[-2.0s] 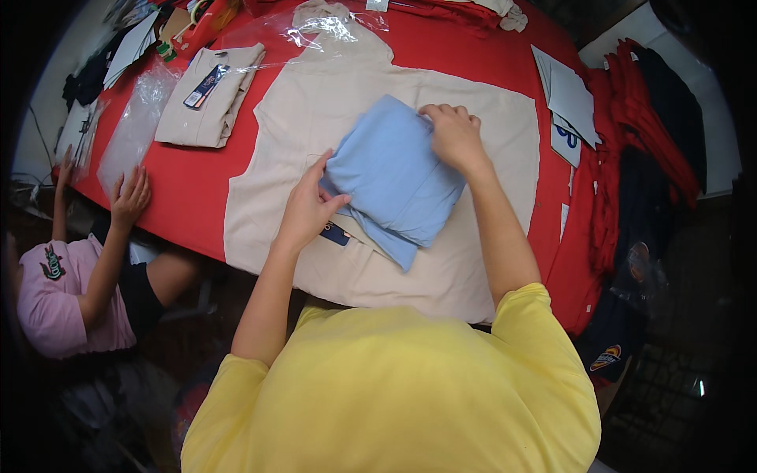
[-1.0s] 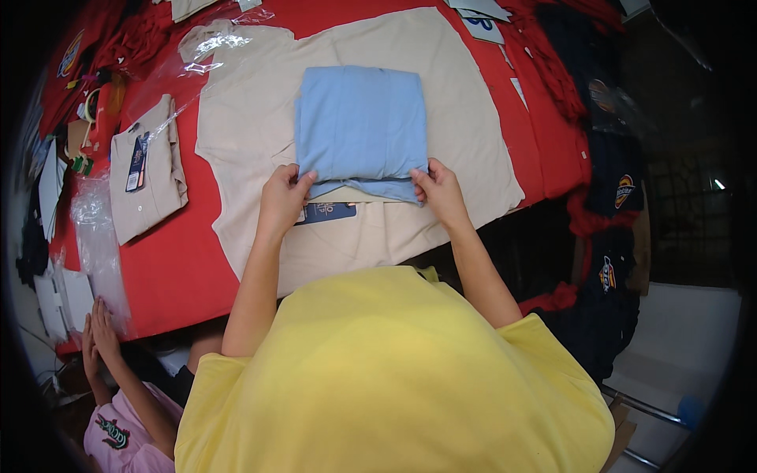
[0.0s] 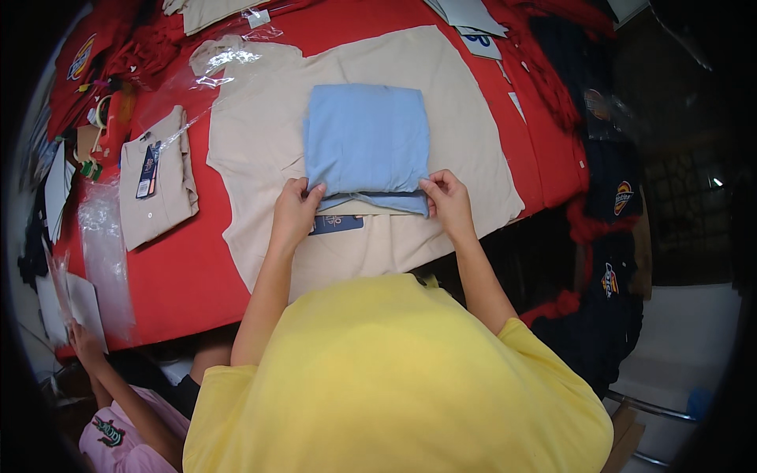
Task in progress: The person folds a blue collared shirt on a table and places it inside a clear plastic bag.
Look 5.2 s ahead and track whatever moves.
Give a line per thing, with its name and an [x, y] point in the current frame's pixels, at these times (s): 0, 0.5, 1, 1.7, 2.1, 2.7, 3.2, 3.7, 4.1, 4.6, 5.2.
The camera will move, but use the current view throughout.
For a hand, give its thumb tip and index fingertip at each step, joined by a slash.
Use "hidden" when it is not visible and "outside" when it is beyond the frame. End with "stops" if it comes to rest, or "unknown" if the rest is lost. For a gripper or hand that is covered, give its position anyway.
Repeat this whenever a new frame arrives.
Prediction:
light blue shirt with hang tag: [367, 143] [367, 146] [369, 146] [368, 150] [369, 150] [372, 148] [367, 149] [373, 150] [395, 145] [387, 153] [384, 157]
left hand: [324, 187]/[315, 186] [325, 189]/[316, 197] [343, 197]/[323, 170] [381, 224]/[397, 184] [380, 220]/[397, 183] [332, 145]/[322, 143] [318, 195]/[296, 194] [297, 170]/[303, 152] [322, 75]/[321, 80] [330, 98]/[326, 90] [332, 95]/[329, 93]
right hand: [422, 183]/[422, 181] [414, 191]/[414, 195] [406, 199]/[427, 186] [393, 90]/[390, 92] [394, 100]/[387, 85] [414, 196]/[428, 192] [415, 195]/[432, 190] [456, 179]/[444, 166] [454, 72]/[448, 72] [405, 78]/[403, 66] [354, 99]/[353, 90]

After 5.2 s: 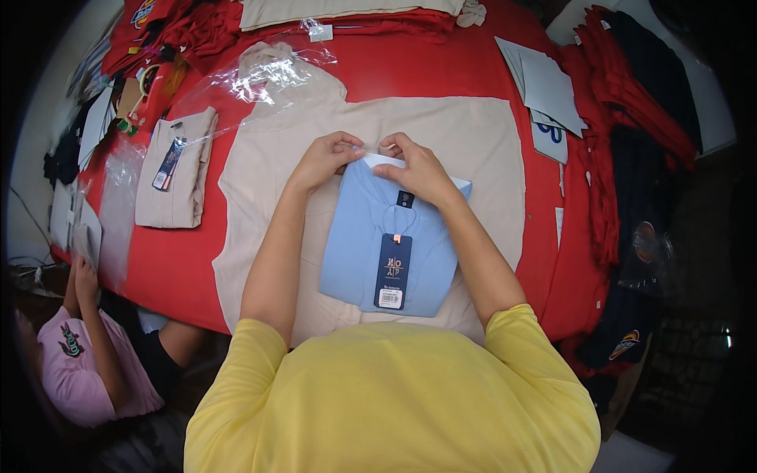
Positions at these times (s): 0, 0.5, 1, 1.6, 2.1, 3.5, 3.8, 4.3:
left hand: [363, 152]/[363, 147] [360, 154]/[365, 147] [367, 156]/[365, 141] [399, 181]/[405, 160] [407, 177]/[408, 158] [362, 157]/[361, 149] [368, 161]/[367, 153] [366, 174]/[371, 145]
right hand: [381, 167]/[387, 154] [384, 169]/[385, 158] [444, 168]/[442, 153] [431, 190]/[436, 174] [436, 192]/[439, 173] [449, 174]/[450, 165] [413, 177]/[409, 165] [422, 207]/[420, 196]

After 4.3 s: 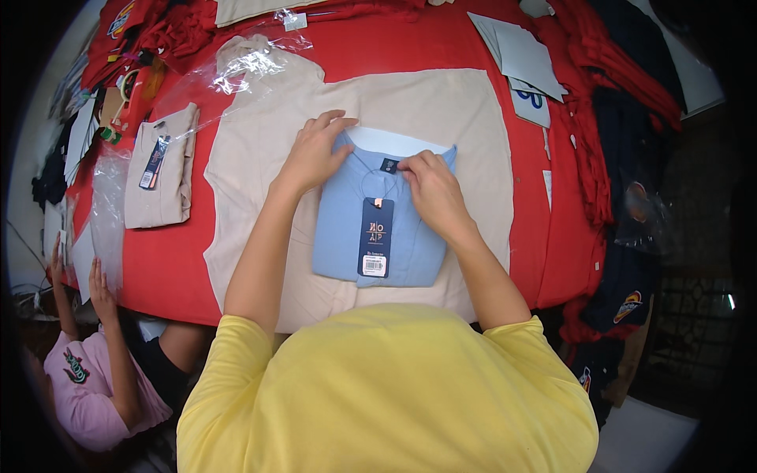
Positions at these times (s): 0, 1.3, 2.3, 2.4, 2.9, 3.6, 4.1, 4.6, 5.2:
left hand: [348, 151]/[350, 122] [348, 175]/[350, 160] [364, 187]/[374, 176] [365, 194]/[374, 179] [375, 203]/[385, 184] [375, 204]/[386, 186] [378, 178]/[382, 187] [385, 190]/[385, 182] [365, 199]/[377, 162]
right hand: [407, 177]/[403, 166] [393, 196]/[400, 186] [394, 184]/[397, 180] [391, 179]/[397, 173] [394, 170]/[403, 164] [413, 172]/[420, 169] [413, 177]/[417, 174] [408, 201]/[416, 193] [381, 222]/[394, 206]

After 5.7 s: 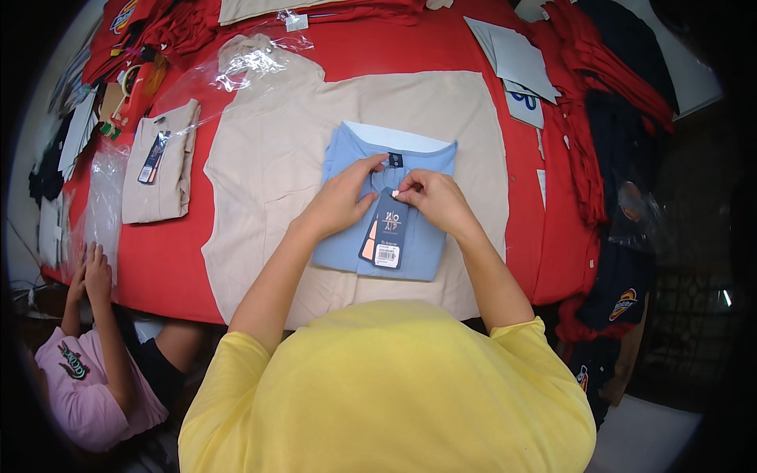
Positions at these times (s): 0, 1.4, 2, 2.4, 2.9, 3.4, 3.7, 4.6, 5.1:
clear plastic bag: [237, 70] [229, 73] [259, 208] [317, 268] [363, 354] [348, 344] [359, 297] [373, 278] [371, 268]
left hand: [373, 197]/[383, 157] [212, 113]/[211, 97] [314, 264]/[300, 238] [300, 163]/[317, 132] [306, 325]/[303, 311] [304, 322]/[300, 318] [318, 233]/[312, 235] [328, 217]/[325, 213] [329, 199]/[330, 195]
right hand: [404, 194]/[407, 190] [401, 134]/[408, 115] [313, 118]/[306, 116] [376, 211]/[363, 193] [452, 302]/[451, 297] [435, 295]/[433, 293] [436, 258]/[442, 259] [443, 231]/[450, 227] [438, 210]/[443, 206]

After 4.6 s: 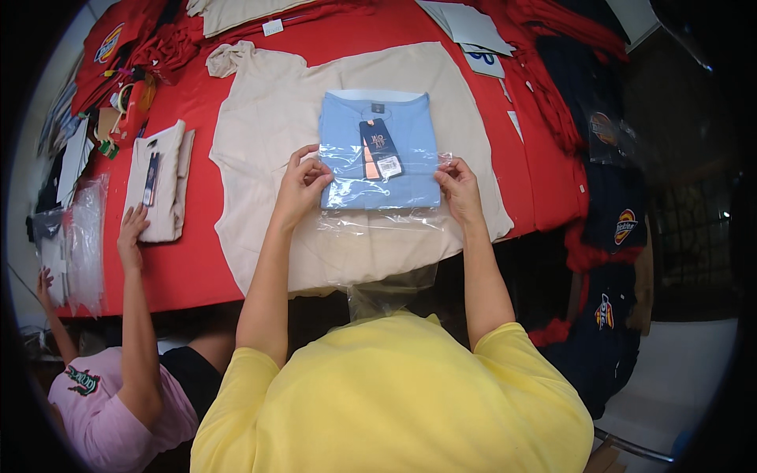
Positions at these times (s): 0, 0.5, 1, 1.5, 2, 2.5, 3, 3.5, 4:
light blue shirt with hang tag: [378, 151] [376, 150] [376, 151] [376, 153] [377, 152] [375, 170] [374, 171] [376, 177] [376, 177]
clear plastic bag: [381, 225] [377, 218] [378, 201] [377, 197] [378, 188] stops
left hand: [329, 176]/[326, 174] [327, 163]/[328, 159] [328, 149]/[330, 146] [332, 140]/[330, 135] [334, 131]/[327, 126] [330, 120]/[328, 118] [323, 113]/[324, 110] [321, 111]/[325, 115] [411, 133]/[408, 119]
right hand: [434, 172]/[440, 167] [426, 157]/[430, 153] [420, 149]/[423, 144] [415, 137]/[421, 132] [414, 132]/[423, 130] [415, 120]/[418, 121] [348, 110]/[343, 111] [372, 91]/[364, 95] [426, 120]/[424, 122]

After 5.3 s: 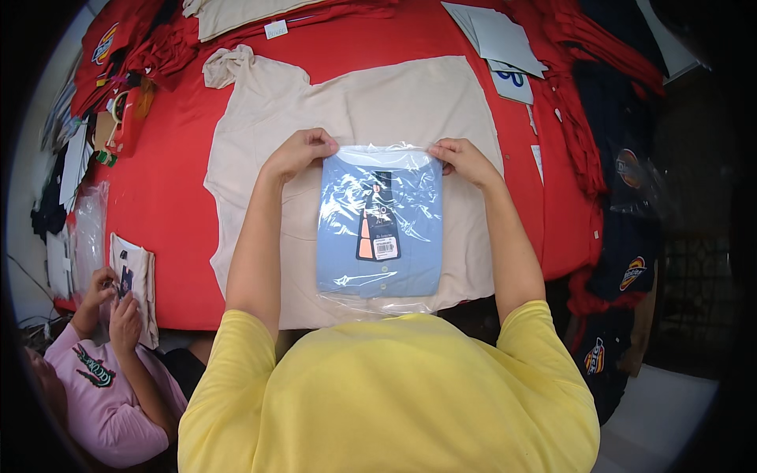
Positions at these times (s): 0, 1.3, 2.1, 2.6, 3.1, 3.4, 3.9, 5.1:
light blue shirt with hang tag: [380, 225] [349, 194] [331, 216] [338, 213] [337, 218] stops
clear plastic bag: [380, 231] [340, 191] [344, 234] stops
left hand: [336, 149]/[338, 145] [415, 240]/[418, 220] [357, 248]/[368, 232] [361, 217]/[380, 207] [359, 216]/[374, 202] [364, 221]/[368, 200] [358, 217]/[366, 195] [339, 221]/[346, 201]
right hand: [430, 157]/[427, 158] [429, 243]/[416, 237] [385, 251]/[384, 234] [384, 249]/[396, 235] [385, 275]/[393, 252] [367, 266]/[381, 231] [376, 267]/[378, 237] [362, 300]/[355, 264]

